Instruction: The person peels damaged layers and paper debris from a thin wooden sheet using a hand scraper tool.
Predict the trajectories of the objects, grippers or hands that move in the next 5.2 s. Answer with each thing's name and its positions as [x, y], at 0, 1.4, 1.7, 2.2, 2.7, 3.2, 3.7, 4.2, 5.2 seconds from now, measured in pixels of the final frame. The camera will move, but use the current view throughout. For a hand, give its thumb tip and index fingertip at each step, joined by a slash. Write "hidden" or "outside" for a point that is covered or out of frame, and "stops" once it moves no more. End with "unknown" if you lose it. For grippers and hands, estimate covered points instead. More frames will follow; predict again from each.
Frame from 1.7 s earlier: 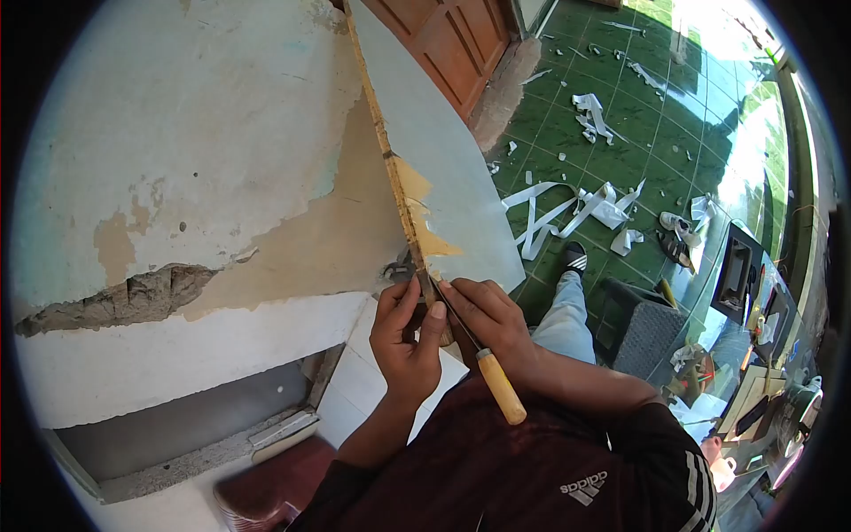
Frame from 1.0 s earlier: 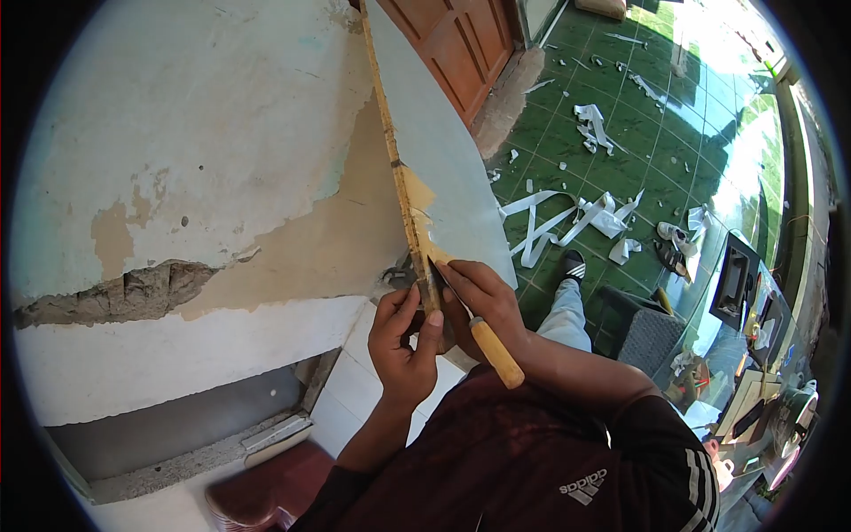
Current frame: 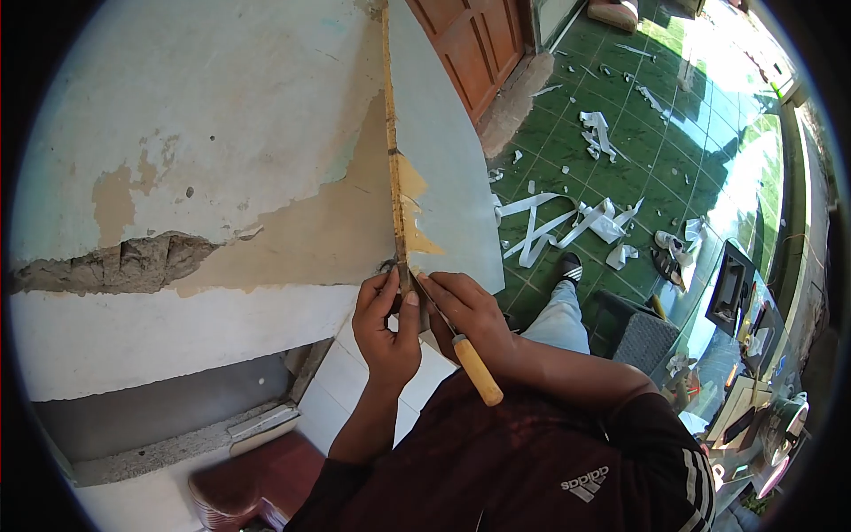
metal scraper with wooden handle: [459, 338] [284, 121] [283, 129] [282, 133] [281, 135] [279, 138] [284, 133] [350, 219] [386, 209]
thin wooden sheet with peeling pale laminate: [436, 176] [368, 184] [366, 186] [371, 186] [375, 185] [378, 185] [370, 191] [371, 210] [392, 170]
thin curled white laminate strip: hidden [342, 281] [357, 274] [367, 283] [355, 280] [410, 282] [457, 304] [471, 304] [471, 304]
left hand: [412, 294]/[401, 266] [327, 278]/[322, 283] [341, 273]/[336, 274] [388, 284]/[386, 284] [346, 279]/[354, 283] [424, 282]/[429, 286] [496, 269]/[491, 265] [475, 233]/[467, 231] [361, 271]/[335, 283]
right hand: [435, 308]/[422, 277] [267, 158]/[279, 148] [273, 168]/[281, 156] [274, 170]/[281, 156] [274, 172]/[288, 156] [271, 171]/[281, 152] [262, 163]/[263, 156] [335, 255]/[329, 257] [366, 238]/[354, 241]

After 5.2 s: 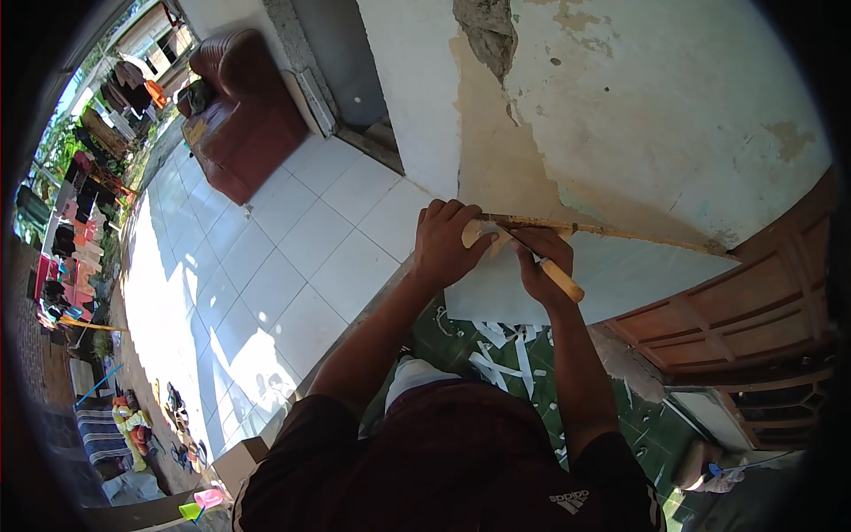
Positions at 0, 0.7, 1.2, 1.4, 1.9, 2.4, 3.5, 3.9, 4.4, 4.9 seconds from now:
metal scraper with wooden handle: [540, 261] [544, 258] [546, 256] [539, 257] [541, 258] [544, 254] [538, 255] [532, 254] [561, 231] [594, 191]
left hand: [489, 236]/[479, 212] [492, 229]/[478, 213] [490, 232]/[476, 212] [487, 231]/[476, 210] [488, 231]/[477, 211] [488, 231]/[478, 210] [484, 229]/[478, 209] [482, 230]/[478, 209] [480, 231]/[481, 205] [472, 232]/[487, 224]
right hand: [516, 242]/[514, 232] [515, 238]/[514, 230] [517, 240]/[515, 232] [514, 239]/[512, 230] [518, 240]/[515, 230] [516, 241]/[514, 230] [508, 238]/[508, 229] [510, 238]/[508, 228] [521, 225]/[522, 220] [568, 176]/[570, 175]

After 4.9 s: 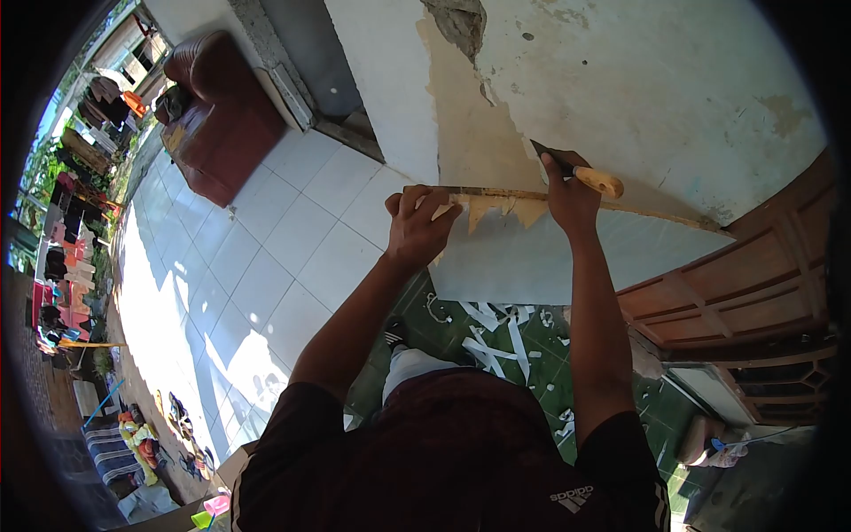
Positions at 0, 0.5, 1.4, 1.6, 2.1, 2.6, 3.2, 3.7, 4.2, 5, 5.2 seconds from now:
metal scraper with wooden handle: [574, 170] [561, 154] [492, 202] [480, 204] [484, 205] [490, 203] [489, 203] [492, 206] stops
thin wooden sheet with peeling pale laminate: [556, 247] [547, 241] [528, 228] [529, 227] [535, 225] [537, 229] stops
left hand: [446, 221]/[460, 212] [447, 287]/[456, 281] [450, 197]/[434, 201] [451, 196]/[435, 199] [450, 199]/[433, 201] [450, 200]/[432, 203] [450, 197]/[432, 200] [453, 192]/[434, 198] [453, 190]/[434, 196] [449, 196]/[431, 200] [448, 189]/[441, 185]
right hand: [545, 156]/[547, 155] [538, 145]/[542, 146] [474, 188]/[469, 181] [472, 194]/[465, 188] [476, 196]/[466, 184] [474, 192]/[470, 189] [474, 194]/[471, 194] [476, 194]/[471, 188] [479, 199]/[467, 185] [475, 192]/[469, 186] [481, 205]/[477, 200]

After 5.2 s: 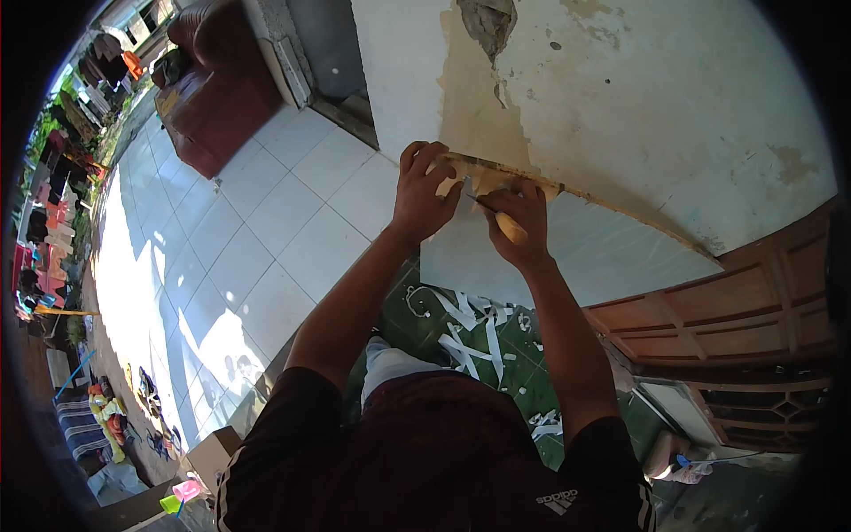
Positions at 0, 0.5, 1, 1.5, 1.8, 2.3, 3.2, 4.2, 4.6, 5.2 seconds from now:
metal scraper with wooden handle: [497, 214] [611, 172] [599, 170] [596, 171] [596, 171] [595, 173] [590, 172] stops
long white laminate strip: hidden hidden hidden hidden hidden [470, 178] [465, 181] [466, 192] [467, 190] [460, 208]
left hand: [458, 187]/[452, 182] [462, 186]/[465, 179] [462, 187]/[459, 181] [462, 177]/[458, 181] [469, 225]/[463, 226] [469, 181]/[465, 182] [465, 184]/[464, 189] [465, 202]/[463, 204] [469, 215]/[465, 218] [462, 218]/[457, 222]
right hand: [490, 207]/[488, 202] [578, 152]/[579, 153] [572, 154]/[574, 154] stops

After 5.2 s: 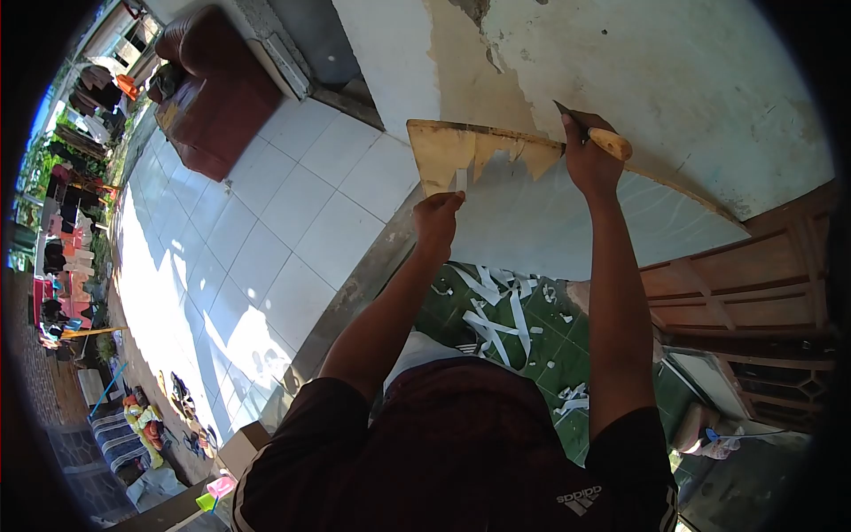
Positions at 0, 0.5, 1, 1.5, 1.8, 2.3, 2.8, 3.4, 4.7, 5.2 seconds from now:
metal scraper with wooden handle: [590, 133] [590, 136] [619, 154] [550, 208] [552, 200] [549, 218] [579, 277] [522, 344] [452, 300] [443, 349]
thin wooden sheet with peeling pale laminate: [553, 210] [551, 209] [548, 209] [550, 212] [560, 211] [560, 211] [560, 211] [560, 211] [548, 225] [567, 312]
long white laminate strip: [460, 184] [447, 239] [446, 271] [504, 285] hidden hidden hidden hidden hidden hidden
left hand: [463, 195]/[459, 199] [447, 265]/[446, 270] [462, 300]/[461, 289] [512, 296]/[493, 278] [523, 325]/[520, 290] [535, 319]/[514, 295] [513, 301]/[511, 271] [508, 271]/[548, 263] [444, 189]/[488, 165] [440, 333]/[510, 293]
right hand: [568, 117]/[571, 118] [565, 120]/[569, 120] [576, 128]/[574, 127] [531, 189]/[525, 177] [532, 183]/[527, 170] [531, 203]/[532, 192] [573, 246]/[576, 240] [531, 313]/[540, 311] [455, 281]/[478, 275] [456, 329]/[485, 330]

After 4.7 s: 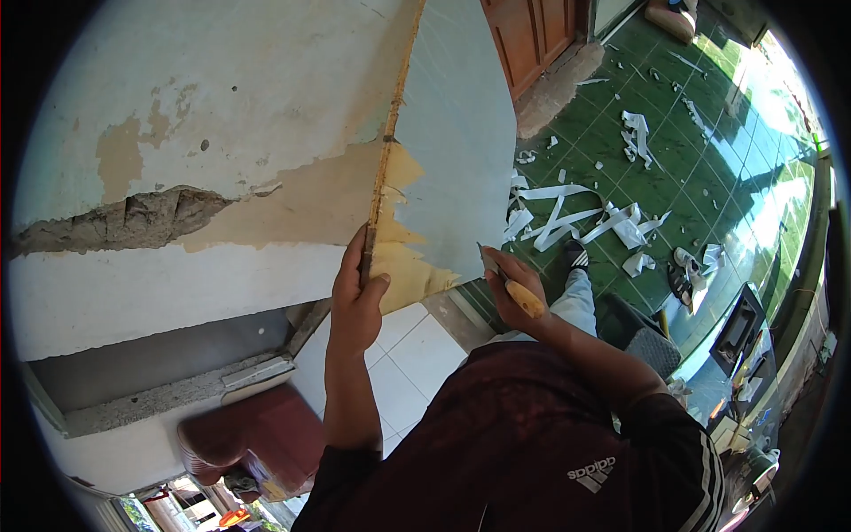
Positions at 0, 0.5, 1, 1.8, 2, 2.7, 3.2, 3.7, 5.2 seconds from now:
metal scraper with wooden handle: [508, 282] [556, 305] [640, 243] [713, 224] [715, 227] [567, 305] [542, 291] [538, 287] [480, 229]
thin wooden sheet with peeling pale laminate: [441, 166] [537, 161] [566, 140] [561, 115] [561, 115] [535, 154] [534, 165] [532, 152] [432, 159]
left hand: [385, 278]/[368, 227] [533, 316]/[506, 226] [561, 273]/[558, 219] [591, 199]/[608, 171] [601, 186]/[617, 163] [524, 280]/[517, 243] [504, 283]/[509, 248] [501, 281]/[507, 247] [370, 272]/[365, 257]
right hand: [489, 275]/[486, 249] [538, 285]/[544, 256] [614, 237]/[598, 234] [691, 211]/[678, 207] [693, 213]/[685, 211] [547, 287]/[548, 256] [519, 287]/[533, 233] [516, 288]/[528, 232] [448, 243]/[449, 231]

